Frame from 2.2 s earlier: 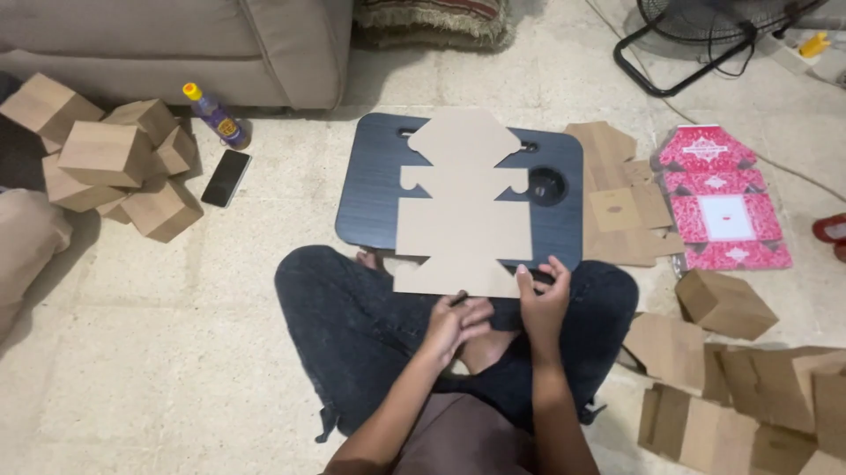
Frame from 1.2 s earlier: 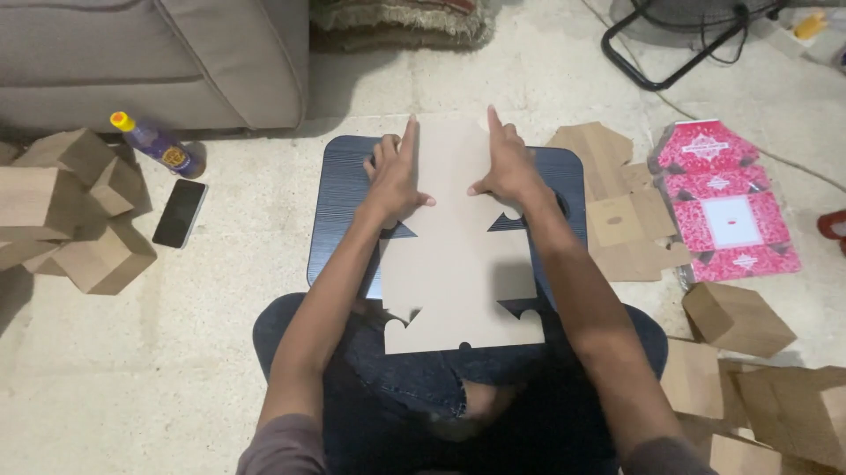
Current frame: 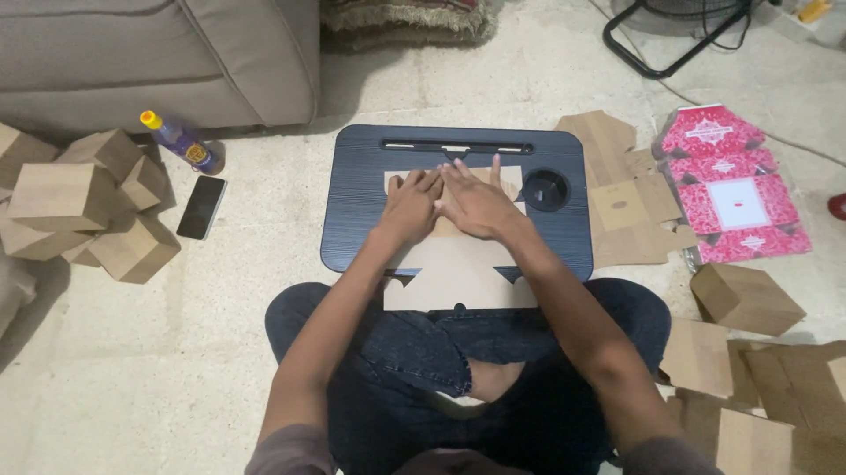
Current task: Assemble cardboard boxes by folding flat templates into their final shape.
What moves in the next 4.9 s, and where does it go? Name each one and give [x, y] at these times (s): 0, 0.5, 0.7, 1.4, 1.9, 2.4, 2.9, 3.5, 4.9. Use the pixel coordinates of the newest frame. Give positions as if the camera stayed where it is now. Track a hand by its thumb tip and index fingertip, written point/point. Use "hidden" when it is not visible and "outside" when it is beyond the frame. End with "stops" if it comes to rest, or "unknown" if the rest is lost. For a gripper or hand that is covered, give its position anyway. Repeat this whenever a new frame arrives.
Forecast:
brown die-cut cardboard box template: [453, 240] [463, 242] [446, 242] [447, 215] [452, 245] [439, 249] [448, 245] [450, 259] [456, 256]
left hand: [443, 205]/[445, 181] [424, 203]/[429, 174] [426, 161]/[419, 173] [390, 189]/[373, 136] [417, 208]/[422, 197] [378, 213]/[410, 159] [423, 223]/[434, 194] [449, 242]/[453, 206] [404, 220]/[399, 179]
right hand: [438, 205]/[439, 172] [480, 237]/[474, 161] [481, 198]/[484, 166] [489, 185]/[501, 186] [496, 200]/[485, 199] [523, 210]/[487, 197] [482, 198]/[465, 197] [442, 232]/[437, 197] [502, 210]/[500, 207]

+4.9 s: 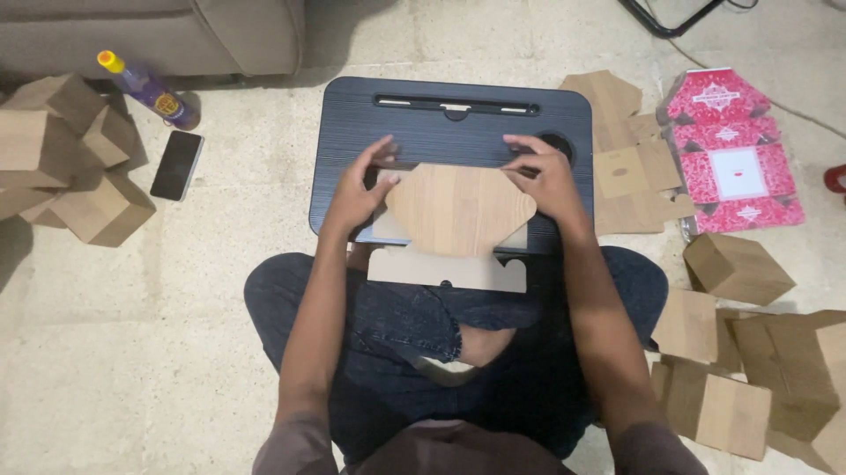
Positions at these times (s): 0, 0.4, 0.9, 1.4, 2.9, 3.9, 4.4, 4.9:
brown die-cut cardboard box template: [452, 222] [450, 162] [436, 158] [436, 144] [393, 218] [396, 209] [391, 211] [407, 217]
left hand: [397, 182]/[392, 136] [431, 289]/[442, 233] [438, 231]/[442, 227] [429, 231]/[440, 214] [504, 297]/[480, 250] [469, 194]/[480, 186] [458, 202]/[473, 185] [426, 193]/[428, 127]
right hand: [502, 174]/[500, 170] [496, 139]/[512, 123] [457, 247]/[454, 228] [458, 213]/[451, 187] [487, 189]/[484, 182] [526, 213]/[488, 182] [502, 196]/[514, 164] [478, 196]/[479, 162]

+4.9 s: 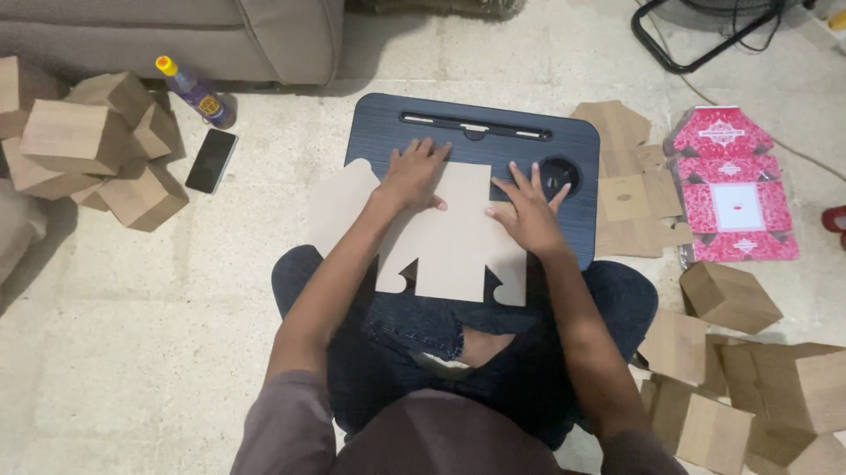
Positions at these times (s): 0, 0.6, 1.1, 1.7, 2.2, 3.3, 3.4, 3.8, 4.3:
brown die-cut cardboard box template: [423, 227] [434, 233] [423, 231] [426, 235] [427, 232] [434, 221] [435, 222] [462, 218] [451, 218]
left hand: [443, 207]/[449, 148] [456, 188]/[461, 178] [439, 236]/[458, 198] [417, 207]/[426, 161] [414, 191]/[416, 172] [426, 207]/[418, 181] [427, 207]/[418, 182] [377, 201]/[354, 170] [380, 185]/[374, 175]
right hand: [489, 213]/[493, 182] [480, 187]/[478, 186] [452, 231]/[469, 185] [453, 229]/[463, 196] [446, 224]/[451, 191] [437, 208]/[429, 167] [428, 208]/[431, 171] [398, 216]/[401, 173] [421, 144]/[407, 144]

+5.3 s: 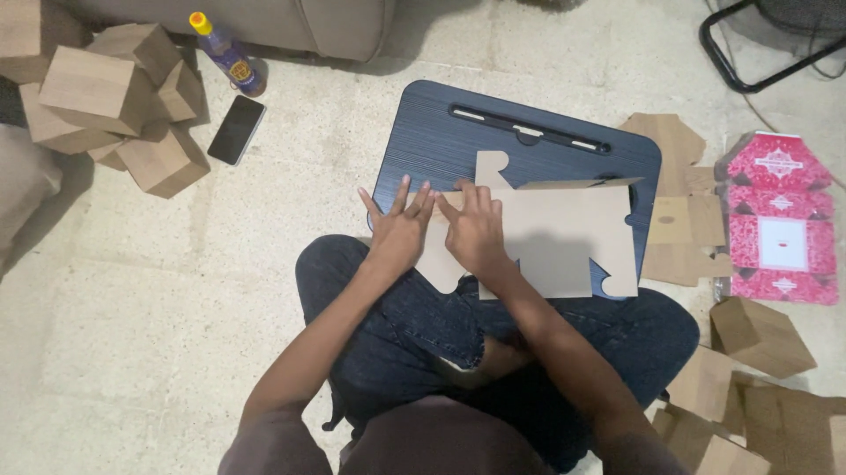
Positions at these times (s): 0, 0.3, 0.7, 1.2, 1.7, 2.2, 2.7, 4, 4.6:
brown die-cut cardboard box template: [513, 235] [523, 236] [521, 247] [468, 234] [489, 210] [486, 220] [461, 214] [451, 213] [461, 228]
left hand: [415, 225]/[434, 197] [408, 229]/[427, 197] [395, 230]/[372, 197] [408, 208]/[377, 190] [509, 175]/[481, 132] [522, 197]/[527, 169] [525, 223]/[534, 167] [493, 217]/[508, 201] [472, 211]/[465, 176]
right hand: [458, 219]/[438, 199] [473, 220]/[460, 193] [453, 222]/[472, 195] [517, 178]/[511, 189] [550, 238]/[537, 239] [568, 231]/[585, 214] [540, 217]/[544, 195] [565, 237]/[552, 202] [502, 208]/[512, 173]

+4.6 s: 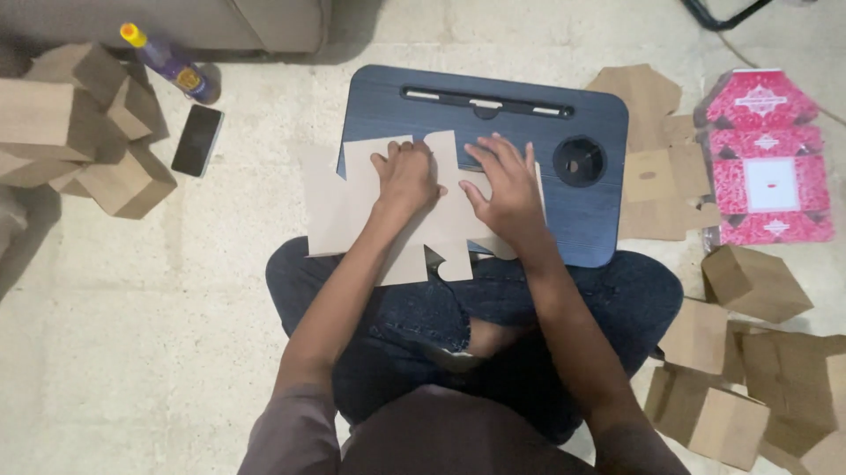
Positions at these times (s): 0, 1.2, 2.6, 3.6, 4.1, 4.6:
brown die-cut cardboard box template: [423, 211] [429, 219] [426, 213] [453, 203] [453, 207] [450, 199]
left hand: [434, 192]/[422, 157] [449, 181]/[449, 186] [382, 187]/[369, 122] [405, 192]/[418, 171] [389, 232]/[407, 178] [352, 193]/[332, 146]
right hand: [461, 185]/[465, 148] [474, 189]/[466, 186] [476, 186]/[463, 179] [447, 180]/[432, 168] [451, 198]/[433, 157] [381, 215]/[382, 182]

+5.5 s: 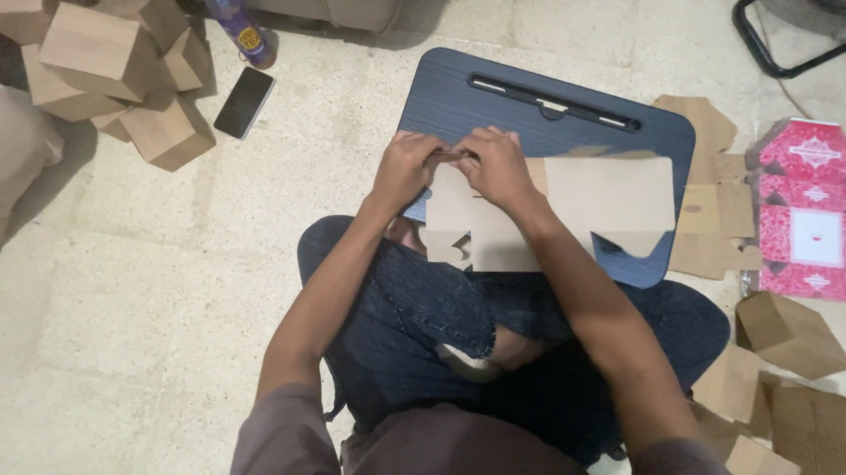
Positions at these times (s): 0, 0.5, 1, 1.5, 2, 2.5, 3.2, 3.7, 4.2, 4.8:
brown die-cut cardboard box template: [542, 211] [554, 205] [554, 205] [550, 211] [525, 221] [529, 168] [543, 184] [539, 195] [548, 191] [553, 192]
left hand: [447, 158]/[448, 154] [444, 170]/[448, 168] [428, 189]/[449, 168] [441, 181]/[448, 166] [432, 150]/[430, 149] [399, 164]/[394, 133] [446, 198]/[442, 194] [467, 197]/[472, 183] [468, 196]/[470, 199] [486, 189]/[493, 193]
right hand: [457, 162]/[454, 157] [483, 169]/[465, 161] [490, 174]/[466, 163] [524, 194]/[513, 155] [509, 167]/[511, 153] [493, 158]/[490, 116] [501, 191]/[492, 194] [497, 197]/[483, 204] [501, 197]/[484, 197] [542, 189]/[537, 197]

